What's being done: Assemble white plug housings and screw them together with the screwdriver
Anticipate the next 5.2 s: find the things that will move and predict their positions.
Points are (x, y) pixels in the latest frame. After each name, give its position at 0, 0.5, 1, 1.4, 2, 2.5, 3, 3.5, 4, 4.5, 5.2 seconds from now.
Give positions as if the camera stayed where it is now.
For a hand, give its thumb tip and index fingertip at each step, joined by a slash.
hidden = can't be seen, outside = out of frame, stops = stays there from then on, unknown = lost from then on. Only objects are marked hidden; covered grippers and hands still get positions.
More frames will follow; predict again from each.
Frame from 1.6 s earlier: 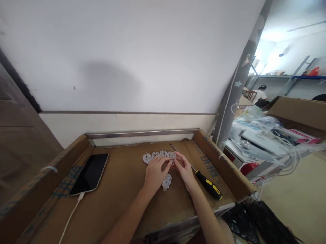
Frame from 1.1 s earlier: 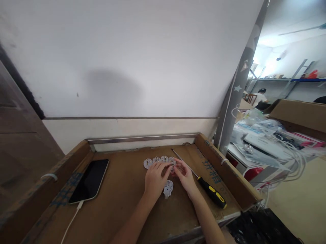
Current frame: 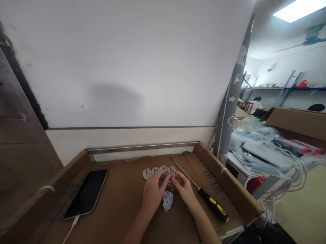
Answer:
white plug housing cover: (168, 201) (168, 201) (169, 199) (170, 191) (168, 181) (169, 180) (165, 176) (170, 175) stops
white plug base with metal pins: (171, 179) (173, 180) (179, 174) (177, 180) (171, 182) (170, 182) (166, 177) (170, 177) stops
left hand: (167, 176)/(167, 171) (172, 180)/(172, 174) (170, 204)/(169, 199) (174, 203)/(171, 185) (168, 187)/(172, 167) (168, 187)/(172, 169) (167, 181)/(167, 169) (166, 176)/(167, 171) (167, 174)/(167, 170) (169, 177)/(168, 172) (168, 177)/(169, 173)
right hand: (172, 178)/(170, 170) (175, 176)/(172, 170) (182, 171)/(181, 172) (179, 171)/(176, 173) (173, 178)/(172, 176) (174, 179)/(173, 175) (171, 182)/(169, 174) (170, 181)/(171, 173) stops

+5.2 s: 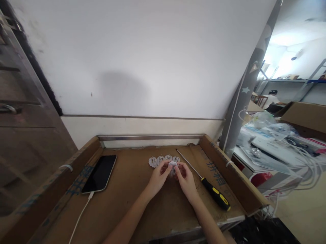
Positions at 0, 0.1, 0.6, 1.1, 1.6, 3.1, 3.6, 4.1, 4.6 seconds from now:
black and yellow screwdriver: (206, 184) (206, 184) (206, 184) (206, 184) (206, 184) (209, 207) (202, 205) (247, 211) (244, 215)
white plug housing cover: (173, 164) (172, 164) (174, 164) (172, 163) (172, 166) (155, 158) (158, 160) (171, 172) (172, 178)
white plug base with metal pins: (173, 167) (172, 167) (175, 166) (173, 165) (173, 168) (155, 160) (158, 161) (172, 174) (172, 179)
left hand: (172, 166)/(173, 162) (172, 165)/(172, 162) (173, 169)/(174, 163) (170, 167)/(171, 161) (168, 171)/(172, 161) (159, 157)/(157, 152) (162, 160)/(161, 155) (175, 172)/(173, 162) (179, 180)/(178, 173)
right hand: (175, 167)/(174, 164) (175, 168)/(174, 164) (178, 166)/(176, 163) (176, 168)/(175, 163) (179, 176)/(177, 165) (224, 191)/(215, 213) (218, 187)/(211, 206) (301, 216)/(279, 240) (304, 228)/(284, 237)

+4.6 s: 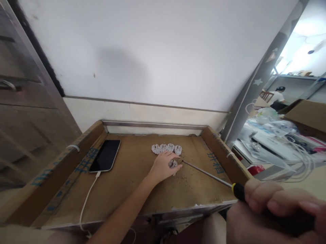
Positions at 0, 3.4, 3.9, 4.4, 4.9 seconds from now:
black and yellow screwdriver: (250, 196) hidden hidden (217, 162) (210, 143)
left hand: (181, 166)/(180, 159) (180, 173)/(181, 161) stops

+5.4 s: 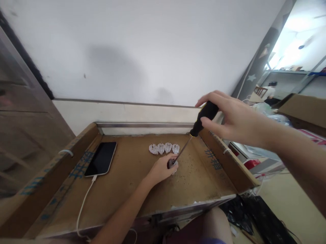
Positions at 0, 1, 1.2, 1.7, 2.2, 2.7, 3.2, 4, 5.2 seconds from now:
black and yellow screwdriver: (196, 129) (186, 131) (185, 135) (188, 131) (188, 132) (189, 134) (191, 131) (186, 134) (190, 133)
right hand: (201, 118)/(197, 107) (179, 115)/(189, 110) (185, 133)/(172, 119) (183, 120)/(189, 111) (184, 129)/(179, 112) (190, 128)/(180, 117) (190, 118)/(195, 108) (186, 134)/(177, 118) (190, 126)/(194, 113)

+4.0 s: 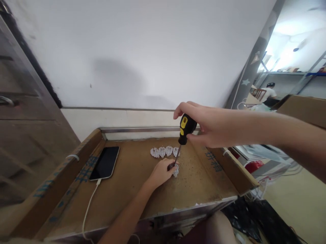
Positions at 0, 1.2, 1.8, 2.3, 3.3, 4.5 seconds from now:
right hand: (183, 137)/(175, 123) (187, 130)/(190, 118) (193, 134)/(187, 123) (189, 134)/(189, 121) (190, 129)/(192, 118) (177, 125)/(180, 114)

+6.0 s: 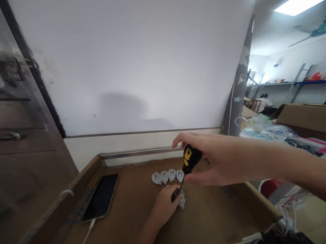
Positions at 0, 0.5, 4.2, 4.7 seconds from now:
black and yellow screwdriver: (187, 167) (193, 159) (215, 191) (215, 191)
white plug housing cover: (181, 199) (180, 198) (190, 173) (190, 173)
white plug base with metal pins: (181, 200) (180, 200) (190, 173) (190, 173)
right hand: (189, 174)/(177, 154) (200, 155)/(188, 143) unknown

